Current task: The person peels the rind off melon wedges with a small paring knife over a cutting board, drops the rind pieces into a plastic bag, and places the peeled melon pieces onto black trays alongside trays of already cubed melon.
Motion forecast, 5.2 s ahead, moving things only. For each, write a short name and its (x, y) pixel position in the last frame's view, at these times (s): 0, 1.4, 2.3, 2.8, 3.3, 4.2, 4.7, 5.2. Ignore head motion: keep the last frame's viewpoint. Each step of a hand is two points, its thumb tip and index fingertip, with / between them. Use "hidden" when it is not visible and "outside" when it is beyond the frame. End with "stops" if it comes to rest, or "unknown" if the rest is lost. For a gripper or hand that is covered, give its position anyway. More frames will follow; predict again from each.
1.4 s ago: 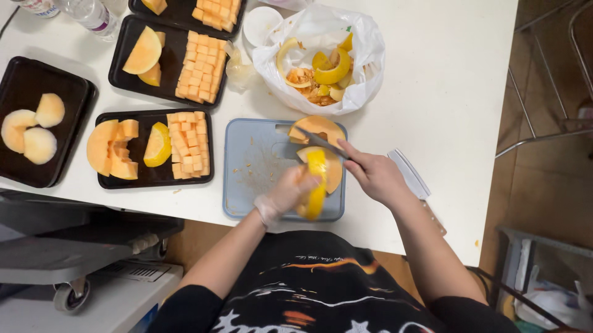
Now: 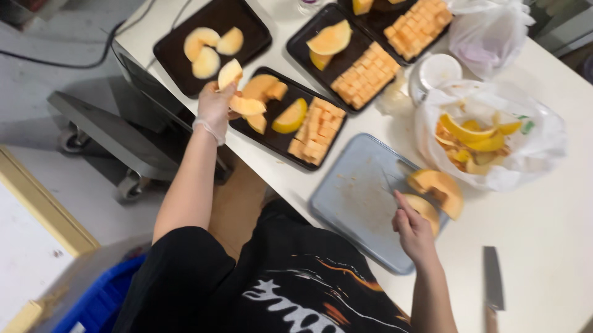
black-handled paring knife: (393, 192) (400, 273) (425, 257) (403, 226) (392, 202) (385, 205) (413, 204) (397, 197)
curved melon wedge: (235, 93) (213, 12) stops
curved melon wedge: (423, 210) (423, 210) (415, 235) (390, 207) (384, 193) (381, 208) (403, 197) (404, 201)
yellow melon rind strip: hidden hidden (431, 245) (404, 215) (399, 204) (394, 221) (416, 221) (408, 211)
left hand: (234, 82)/(232, 82) (359, 228)/(387, 219) (407, 245)/(420, 232) (382, 223)/(401, 206) (377, 210)/(402, 198) (369, 215)/(401, 209) (389, 179)/(408, 167) (414, 184)/(424, 208)
right hand: (398, 211)/(396, 193) (388, 284)/(388, 270) (428, 284)/(441, 263) (408, 249)/(419, 224) (397, 229)/(408, 206) (390, 237)/(399, 207) (415, 238)/(431, 214) (399, 231)/(417, 210)

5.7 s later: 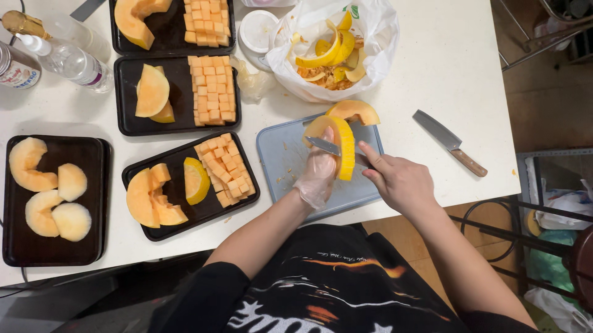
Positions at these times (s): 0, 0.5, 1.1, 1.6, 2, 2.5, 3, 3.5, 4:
black-handled paring knife: (337, 151) (335, 141) (332, 139) (331, 136) (331, 136) (334, 133) (328, 134) (331, 127) (381, 137)
curved melon wedge: (329, 139) (336, 151) (331, 144) (334, 151) (333, 155) (338, 159) (327, 160) (330, 154) (301, 131)
yellow melon rind strip: (347, 148) (350, 159) (341, 151) (345, 159) (345, 160) (349, 158) (337, 160) (341, 152) (309, 128)
left hand: (329, 131)/(345, 132) (332, 144)/(349, 148) (327, 125)/(346, 130) (329, 138)/(346, 143) (333, 144)/(344, 143) (332, 141)/(341, 150) (327, 147)/(336, 159) (346, 172)/(336, 159) (324, 141)/(318, 133)
right hand: (362, 172)/(359, 141) (361, 164)/(356, 136) (355, 160)/(350, 135) (357, 158)/(352, 129) (355, 157)/(349, 128) (359, 157)/(353, 128) (354, 156)/(347, 128) (356, 152)/(350, 124) (384, 145)/(381, 123)

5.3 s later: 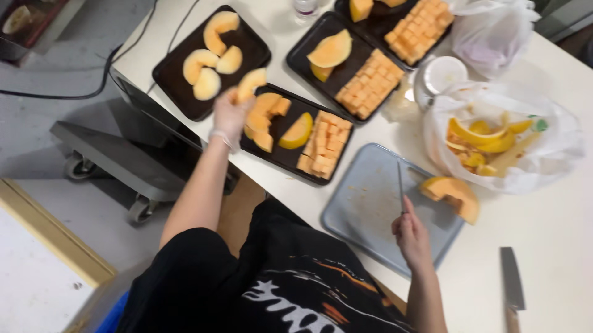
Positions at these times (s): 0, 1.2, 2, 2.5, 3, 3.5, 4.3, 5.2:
black-handled paring knife: (402, 192) (427, 253) (448, 257) (446, 262) (447, 265) (438, 257) (460, 248) (452, 239)
curved melon wedge: (249, 85) (197, 61) stops
curved melon wedge: (454, 193) (454, 193) (428, 223) (435, 238) (443, 245) (441, 254) (471, 253) (454, 230)
yellow melon rind strip: hidden hidden (435, 221) (444, 243) (451, 250) (450, 262) (478, 282) (455, 250)
left hand: (255, 98)/(249, 90) (390, 202)/(403, 182) (425, 236)/(437, 221) (431, 247)/(433, 228) (435, 252)/(438, 238) (430, 245)/(441, 239) (443, 245)/(462, 218) (454, 221)/(463, 233)
right hand: (405, 215)/(404, 198) (416, 264)/(417, 247) (451, 284)/(469, 259) (455, 289)/(467, 261) (454, 292)/(468, 266) (449, 291)/(462, 260) (473, 287)/(488, 262) (462, 277)/(484, 251)

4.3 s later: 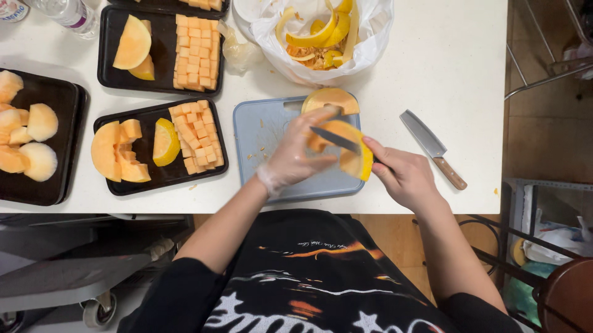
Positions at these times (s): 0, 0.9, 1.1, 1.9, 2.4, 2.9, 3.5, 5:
black-handled paring knife: (341, 142) (333, 138) (332, 133) (334, 133) (327, 128) (324, 129) (317, 131) (354, 139)
curved melon wedge: (341, 141) (333, 129) (342, 147) (339, 147) (331, 146) (329, 153) (317, 154) (273, 71)
yellow melon rind strip: (365, 159) (348, 144) (354, 158) (351, 154) (342, 148) (341, 155) (331, 152) (338, 33)
left hand: (323, 149)/(320, 116) (329, 121)/(346, 125) (336, 136)/(353, 142) (340, 136)/(349, 140) (326, 129)/(346, 144) (325, 141)/(333, 140) (332, 161)/(328, 152) (281, 60)/(287, 55)
right hand: (371, 166)/(365, 137) (361, 163)/(359, 130) (361, 157)/(356, 127) (363, 160)/(359, 128) (355, 152)/(349, 125) (355, 154)/(349, 124) (346, 157)/(340, 127) (363, 156)/(361, 137)

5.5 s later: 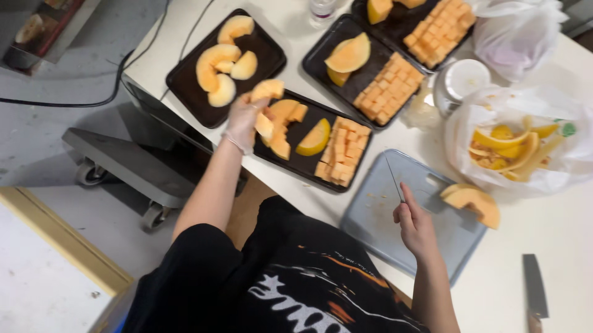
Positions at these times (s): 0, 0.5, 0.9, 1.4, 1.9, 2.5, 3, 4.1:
black-handled paring knife: (398, 187) (358, 176) (364, 185) (454, 247) (489, 284) (498, 276) (497, 280) (505, 268)
curved melon wedge: (266, 100) (252, 42) (250, 49) (254, 61) stops
curved melon wedge: (474, 201) (474, 201) (474, 201) (474, 201) (478, 211) (487, 261) (494, 286) (499, 268)
yellow melon rind strip: hidden hidden hidden hidden hidden (502, 267) (504, 294) (502, 282)
left hand: (265, 99)/(264, 93) (255, 44)/(253, 37) (249, 58)/(243, 45) (403, 183)/(410, 168) (458, 207)/(474, 194) (479, 270)/(484, 246) (479, 293)/(497, 278) (482, 235)/(489, 244)
right hand: (402, 205)/(402, 185) (357, 195)/(363, 179) (362, 204)/(368, 189) (447, 268)/(450, 252) (483, 312)/(479, 292) (504, 304)/(514, 280) (508, 316)/(519, 289) (519, 309)/(528, 288)

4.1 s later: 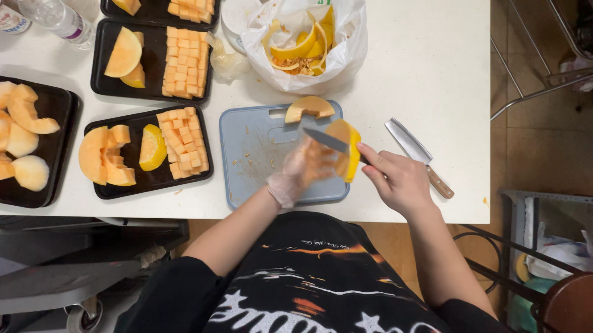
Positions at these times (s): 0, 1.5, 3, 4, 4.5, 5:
black-handled paring knife: (335, 143) (319, 145) (318, 138) (316, 125) (344, 105) (377, 136)
curved melon wedge: (341, 146) (322, 142) (319, 153) (317, 147) (305, 113) (295, 28)
yellow melon rind strip: (354, 155) (334, 154) (331, 153) (326, 136) (315, 94) (311, 25)
left hand: (311, 129)/(330, 133) (312, 128)/(329, 129) (318, 134)/(334, 142) (335, 161)/(327, 148) (322, 123)/(317, 108) (308, 42)/(300, 36)
right hand: (365, 168)/(359, 147) (341, 168)/(342, 138) (345, 161)/(341, 133) (340, 148)/(338, 120) (355, 121)/(355, 98) (383, 155)/(385, 139)

